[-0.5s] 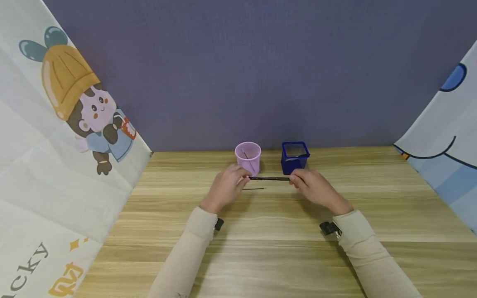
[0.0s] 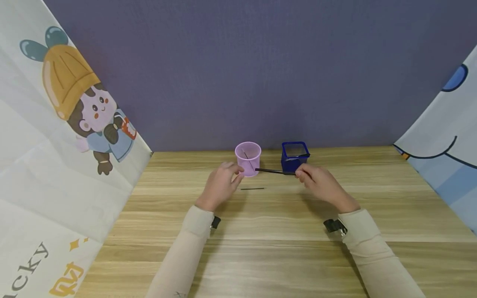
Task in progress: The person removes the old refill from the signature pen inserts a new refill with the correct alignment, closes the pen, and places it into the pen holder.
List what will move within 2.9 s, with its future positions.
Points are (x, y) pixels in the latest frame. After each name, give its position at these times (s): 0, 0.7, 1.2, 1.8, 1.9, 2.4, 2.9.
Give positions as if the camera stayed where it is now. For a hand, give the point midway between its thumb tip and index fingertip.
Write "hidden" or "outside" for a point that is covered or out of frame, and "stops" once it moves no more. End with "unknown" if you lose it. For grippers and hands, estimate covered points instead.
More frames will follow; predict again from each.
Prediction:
black signature pen: (277, 171) (290, 164) (304, 153) (310, 155) (310, 155) (297, 157) (297, 157)
left hand: (245, 175) (240, 173) stops
right hand: (301, 177) (313, 163) (327, 154) (332, 153) (332, 153) (324, 156) (318, 158)

